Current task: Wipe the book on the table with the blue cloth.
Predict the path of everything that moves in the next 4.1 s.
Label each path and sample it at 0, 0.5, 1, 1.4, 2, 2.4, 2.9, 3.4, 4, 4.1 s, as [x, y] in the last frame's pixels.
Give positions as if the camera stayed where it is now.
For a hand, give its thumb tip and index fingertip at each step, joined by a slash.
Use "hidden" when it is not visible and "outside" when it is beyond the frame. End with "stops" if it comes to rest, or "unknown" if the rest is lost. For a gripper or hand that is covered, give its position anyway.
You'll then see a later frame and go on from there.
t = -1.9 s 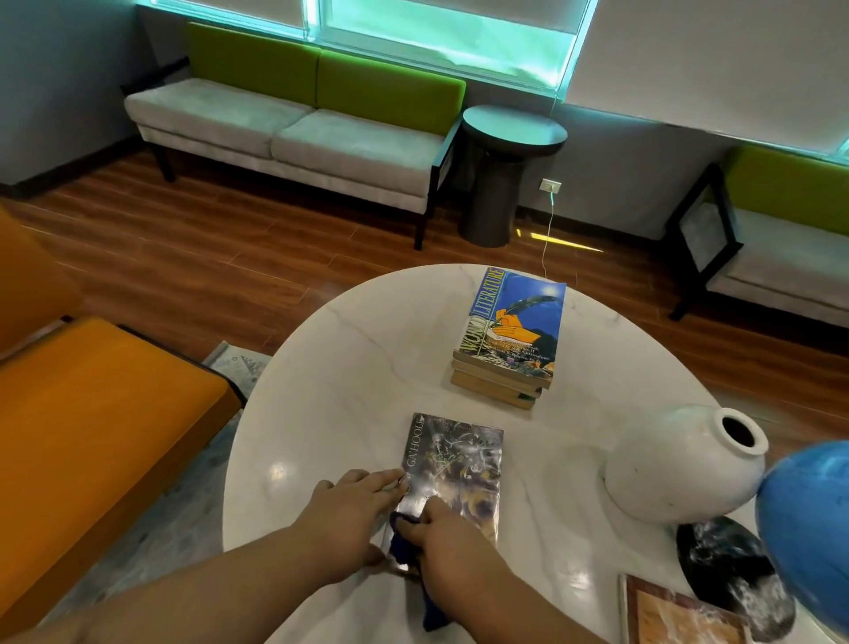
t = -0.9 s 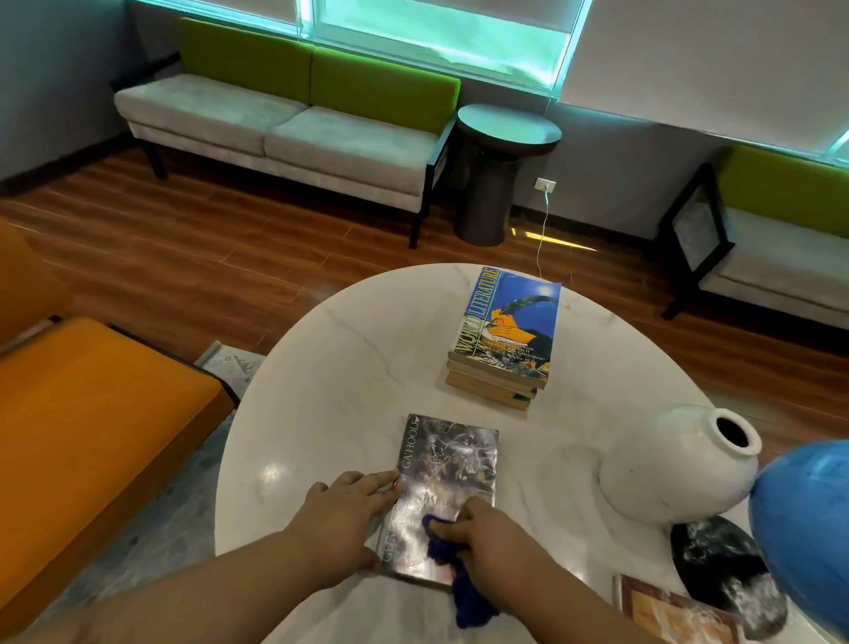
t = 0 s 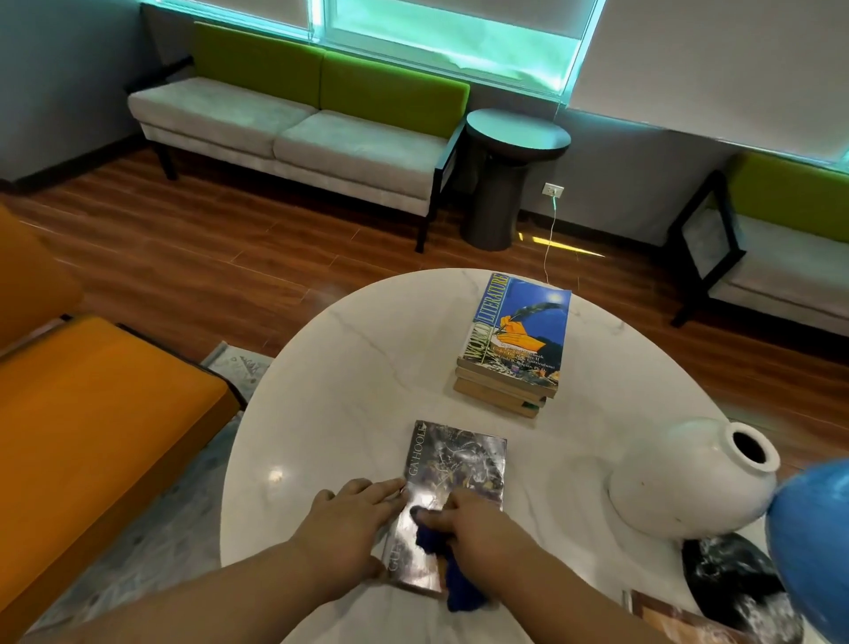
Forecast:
blue cloth: [448, 564] [413, 570] [437, 567] [464, 563] [444, 595] [512, 549] [469, 520] [431, 571] [448, 522] [415, 570]
right hand: [417, 548]/[438, 535] [419, 556]/[382, 532] [411, 554]/[416, 536] [441, 560]/[476, 553] [449, 581]/[410, 567] [516, 510]/[493, 497] [505, 541]/[485, 505] [430, 599]/[413, 546] [454, 533]/[437, 494] [433, 568]/[409, 532]

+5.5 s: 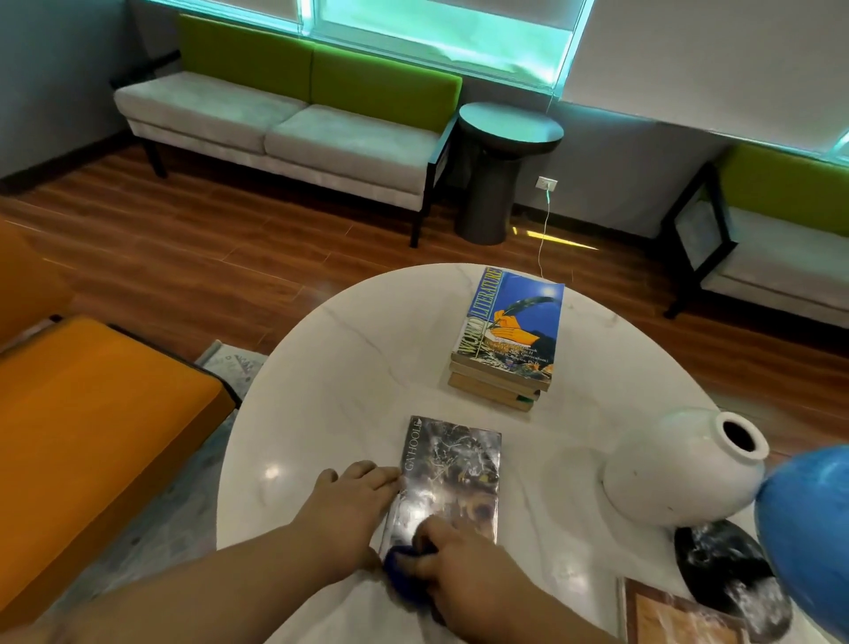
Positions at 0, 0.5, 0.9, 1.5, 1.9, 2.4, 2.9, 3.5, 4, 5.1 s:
blue cloth: [405, 576] [487, 509] [480, 495] [489, 476] [490, 453] [473, 453] [471, 464] [461, 483] [470, 466] [445, 443]
left hand: [386, 554]/[406, 467] [398, 540]/[412, 441] [395, 543]/[412, 444] [397, 542]/[412, 445] [395, 532]/[412, 444] stops
right hand: [409, 575]/[387, 555] [496, 512]/[480, 486] [493, 502]/[475, 477] [501, 477]/[483, 456] [504, 463]/[491, 437] [486, 460]/[471, 439] [482, 466]/[474, 449] [476, 499]/[463, 467] [489, 483]/[470, 448] [465, 453]/[444, 427]

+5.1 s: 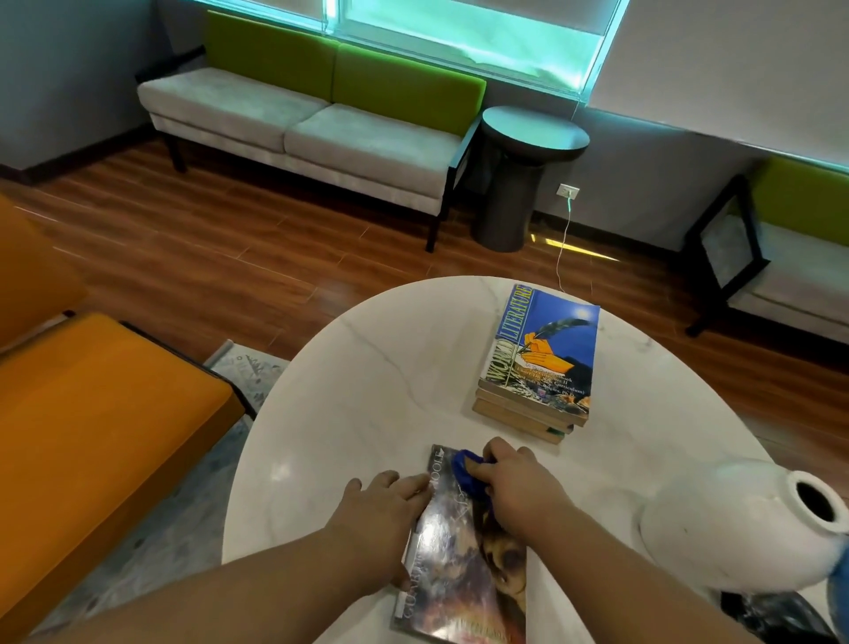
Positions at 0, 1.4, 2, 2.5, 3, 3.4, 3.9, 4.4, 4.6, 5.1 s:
blue cloth: [468, 475] [480, 513] [473, 521] [474, 535] [458, 507] [457, 512] [469, 492] [430, 513] [445, 499] [443, 479]
left hand: [410, 579]/[434, 476] [407, 576]/[432, 474] [409, 579]/[431, 477] [412, 577]/[433, 478] [409, 578]/[432, 477] [410, 578]/[432, 478] [412, 578]/[430, 476] [413, 573]/[411, 458] stops
right hand: [489, 488]/[467, 456] [486, 505]/[481, 482] [483, 539]/[468, 502] [485, 543]/[472, 514] [470, 522]/[460, 487] [478, 527]/[454, 493] [485, 508]/[468, 470] [444, 513]/[420, 492] [446, 500]/[441, 480] [456, 495]/[440, 460]

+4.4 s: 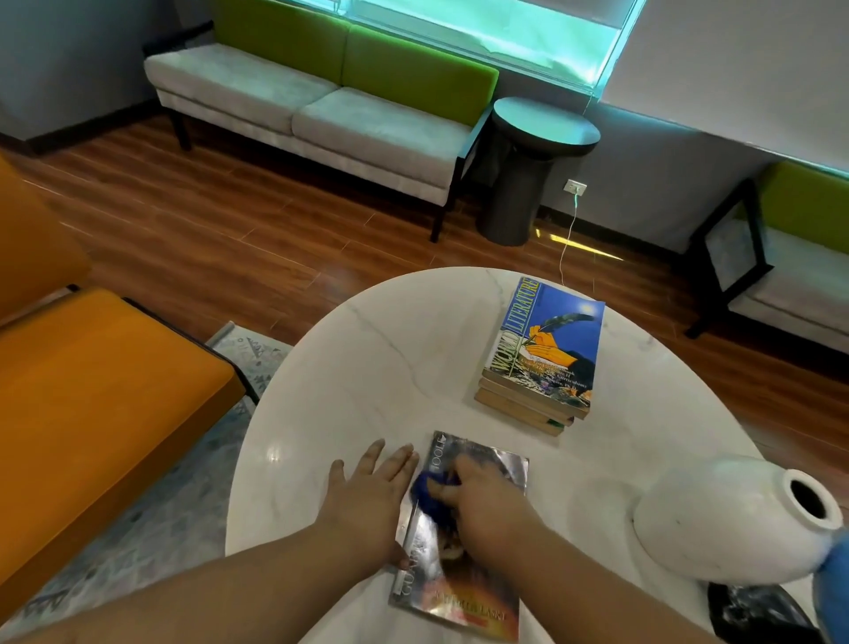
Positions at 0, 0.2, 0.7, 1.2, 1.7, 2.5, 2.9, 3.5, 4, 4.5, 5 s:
blue cloth: [431, 497] [446, 484] [444, 465] [441, 460] [450, 573] [418, 573] [421, 606] [512, 573] [485, 494] [492, 499] [459, 460]
left hand: [414, 554]/[415, 444] [412, 551]/[411, 442] [413, 551]/[416, 445] [413, 551]/[423, 448] [414, 554]/[432, 462] [405, 591]/[421, 492] [404, 590]/[420, 492] [414, 581]/[423, 489] [410, 579]/[425, 484] [409, 584]/[424, 487] [410, 579]/[408, 465]
right hand: [445, 498]/[422, 476] [447, 485]/[443, 465] [457, 481]/[442, 447] [449, 455]/[443, 442] [459, 570]/[446, 538] [426, 578]/[404, 539] [414, 604]/[414, 571] [516, 573]/[501, 539] [497, 522]/[489, 481] [490, 475]/[475, 450] [470, 453]/[455, 425]

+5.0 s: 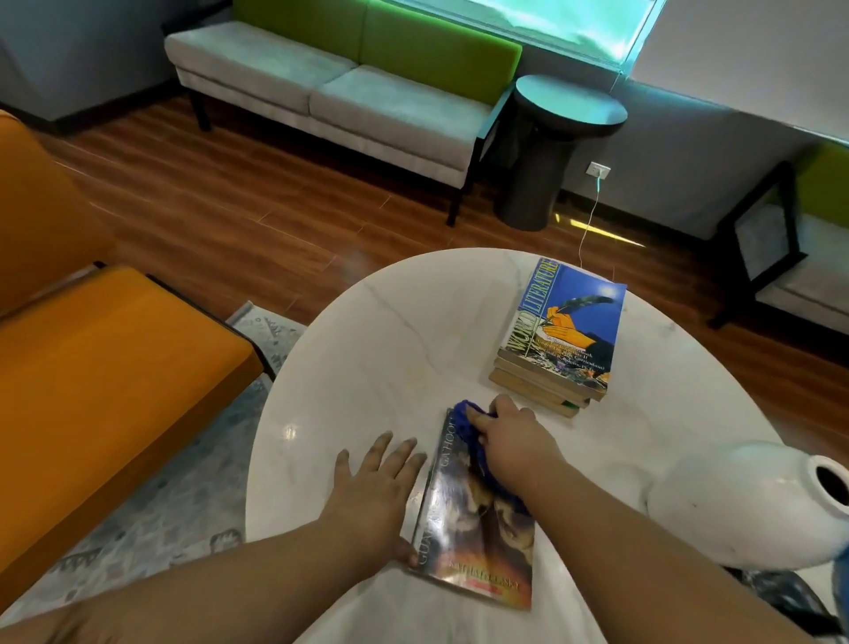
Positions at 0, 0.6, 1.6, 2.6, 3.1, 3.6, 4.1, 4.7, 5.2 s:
blue cloth: [472, 438] [432, 510] [527, 565] [570, 638] [623, 502] [605, 408] [594, 434] [652, 546] outside
dark paperback with owl cover: [476, 509] [476, 509] [476, 509] [511, 494] [566, 376] [574, 313] [570, 318] stops
left hand: [422, 549]/[422, 441] [423, 545]/[416, 437] [421, 551]/[417, 459] [452, 536]/[467, 500] [496, 387]/[503, 385] [504, 337]/[513, 334] [500, 354]/[504, 320] [511, 396]/[514, 364] [609, 600]/[618, 578]
right hand: [483, 432]/[469, 405] [438, 516]/[418, 481] [535, 565]/[515, 531] [536, 590]/[520, 569] [606, 431]/[602, 418] [608, 358]/[600, 353] [599, 378]/[598, 357] [645, 468]/[635, 449] outside

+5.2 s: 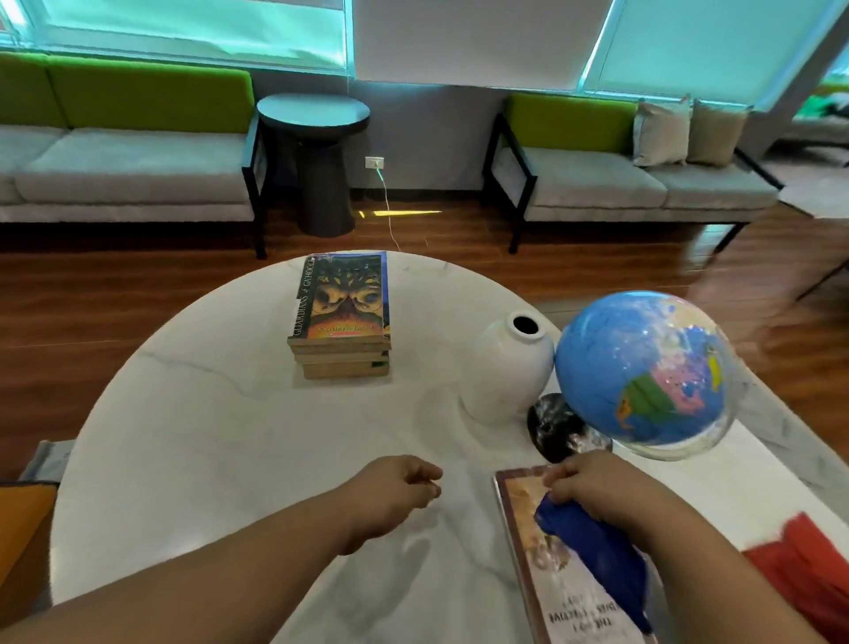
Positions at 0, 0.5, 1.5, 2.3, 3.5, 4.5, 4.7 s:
blue cloth: [600, 555] [688, 620] [462, 543] [388, 501] [401, 528] [374, 508] [387, 528]
orange and white paperback: [564, 564] [564, 564] [357, 504] [345, 501] stops
left hand: [433, 491]/[442, 471] [496, 563]/[505, 549] [329, 501]/[308, 485] [317, 573]/[307, 477] stops
right hand: [554, 503]/[549, 499] [643, 576]/[644, 576] [422, 496]/[404, 494] [384, 488]/[384, 485] [385, 504]/[381, 496] [367, 493]/[372, 484] [368, 509]/[373, 499]

